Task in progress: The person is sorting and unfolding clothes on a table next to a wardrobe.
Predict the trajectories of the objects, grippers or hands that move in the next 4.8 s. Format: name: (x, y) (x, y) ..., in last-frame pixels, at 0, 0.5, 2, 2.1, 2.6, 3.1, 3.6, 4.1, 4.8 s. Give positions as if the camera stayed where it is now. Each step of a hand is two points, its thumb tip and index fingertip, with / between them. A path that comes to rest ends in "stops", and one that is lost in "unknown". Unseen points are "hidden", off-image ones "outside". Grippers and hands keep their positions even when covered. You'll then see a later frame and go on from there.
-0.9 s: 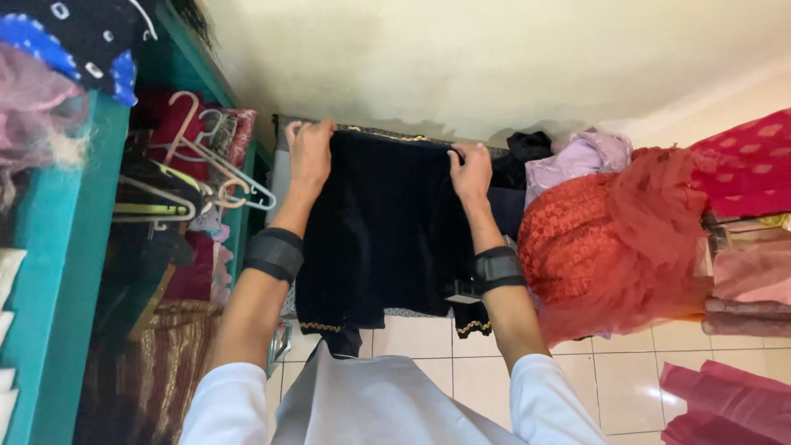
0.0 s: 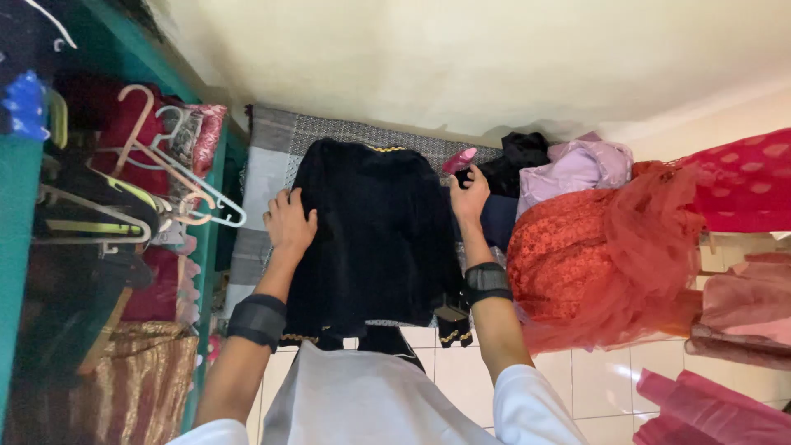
small pink spray bottle: (459, 162) (464, 156) (444, 365) (452, 368) (486, 408) (490, 419) (496, 400) (499, 411) (509, 411)
left hand: (313, 213)/(296, 189) (315, 237)/(291, 216) (307, 366)/(300, 337) (308, 372)/(301, 343) (337, 414)/(328, 392) (350, 425)/(334, 406) (357, 439)/(342, 420) (354, 444)/(339, 425) outside/(338, 426)
right hand: (450, 177)/(469, 166) (451, 157)/(463, 151) (427, 363)/(465, 330) (438, 363)/(473, 339) (474, 399)/(499, 386) (481, 410)/(502, 396) (488, 398)/(503, 379) (493, 409)/(506, 391) (501, 410)/(518, 391)

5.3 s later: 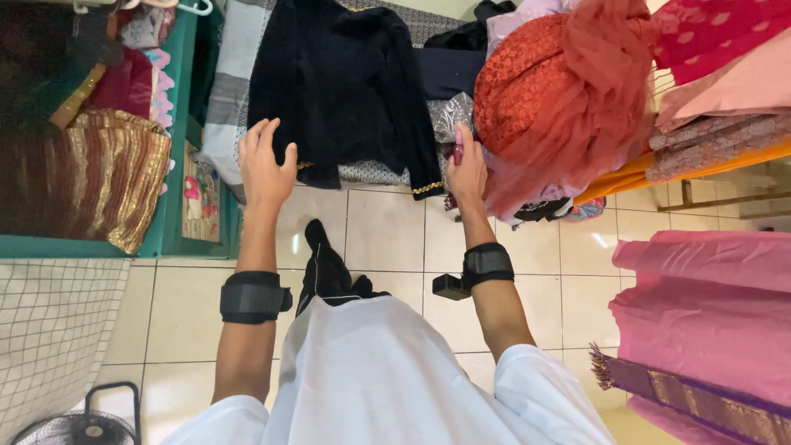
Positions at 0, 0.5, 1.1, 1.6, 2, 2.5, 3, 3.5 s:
small pink spray bottle: (457, 150) (450, 110) (440, 64) (427, 41) (420, 20) (412, 1) outside outside
left hand: (291, 146)/(274, 120) (291, 102)/(277, 76) (287, 40)/(276, 14) (283, 18)/outside (279, 8)/outside (274, 3)/outside (263, 8)/outside (255, 14)/outside
right hand: (452, 158)/(460, 123) (447, 119)/(454, 83) (435, 73)/(440, 33) (423, 54)/(430, 12) (416, 33)/outside (411, 13)/outside (400, 4)/outside outside

